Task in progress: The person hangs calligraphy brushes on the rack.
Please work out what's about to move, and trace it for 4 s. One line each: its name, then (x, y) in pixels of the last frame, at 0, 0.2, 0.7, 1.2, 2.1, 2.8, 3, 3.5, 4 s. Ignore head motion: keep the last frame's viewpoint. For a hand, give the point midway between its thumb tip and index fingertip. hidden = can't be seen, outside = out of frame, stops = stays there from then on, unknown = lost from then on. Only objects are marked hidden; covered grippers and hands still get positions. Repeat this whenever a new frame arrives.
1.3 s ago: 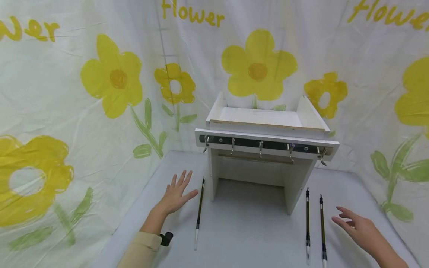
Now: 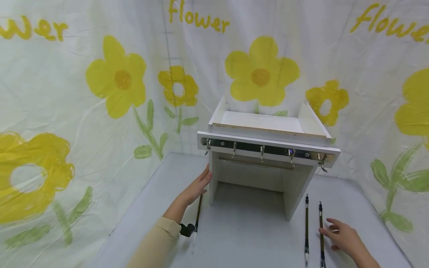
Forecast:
brown calligraphy brush: (322, 237) (322, 237) (322, 238) (327, 238) (330, 223) (333, 209) (333, 209) (329, 202) (324, 201)
right hand: (319, 225) (317, 227) (317, 227) (323, 227) (327, 211) (329, 199) (328, 197) (325, 194) (319, 194)

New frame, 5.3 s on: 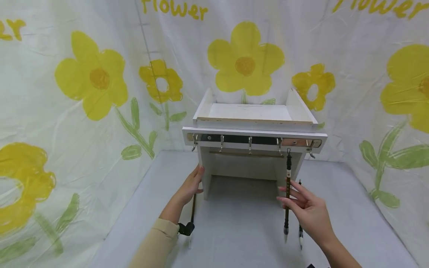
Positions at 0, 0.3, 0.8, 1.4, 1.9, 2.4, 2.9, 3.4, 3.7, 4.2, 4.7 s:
brown calligraphy brush: (288, 194) (285, 197) (282, 196) (279, 198) (277, 197) (276, 195) (274, 188) (270, 178) (270, 182) stops
right hand: (282, 189) (279, 193) (276, 190) (272, 192) (271, 189) (270, 187) (270, 184) (275, 187) (281, 189) (292, 192) (301, 203)

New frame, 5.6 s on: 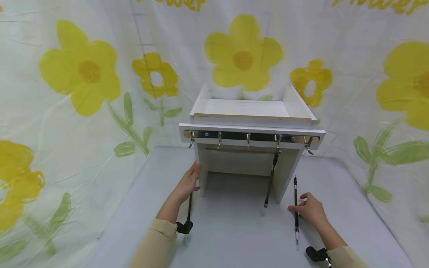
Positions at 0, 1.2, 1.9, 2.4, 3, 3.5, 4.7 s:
brown calligraphy brush: (296, 209) (303, 195) (310, 186) (316, 182) (298, 185) (267, 194) (250, 193)
right hand: (294, 204) (298, 193) (306, 182) (309, 182) (290, 190) (261, 195) (243, 194)

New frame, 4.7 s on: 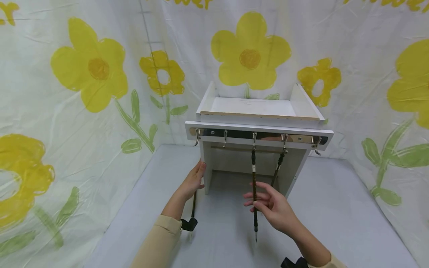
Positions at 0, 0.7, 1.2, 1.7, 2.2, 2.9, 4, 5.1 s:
brown calligraphy brush: (255, 192) (250, 181) (250, 177) stops
right hand: (248, 193) (243, 187) (249, 178) (269, 177) (308, 162) (297, 163) stops

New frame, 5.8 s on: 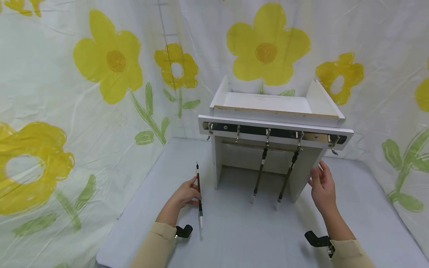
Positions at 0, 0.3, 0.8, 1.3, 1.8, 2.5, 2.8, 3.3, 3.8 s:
brown calligraphy brush: (199, 193) (199, 185) (198, 174) (196, 166) (205, 165) (228, 177) (231, 179) (233, 178) (235, 176)
left hand: (197, 187) (196, 180) (195, 169) (192, 164) (202, 165) (224, 177) (227, 179) (228, 178) (231, 174)

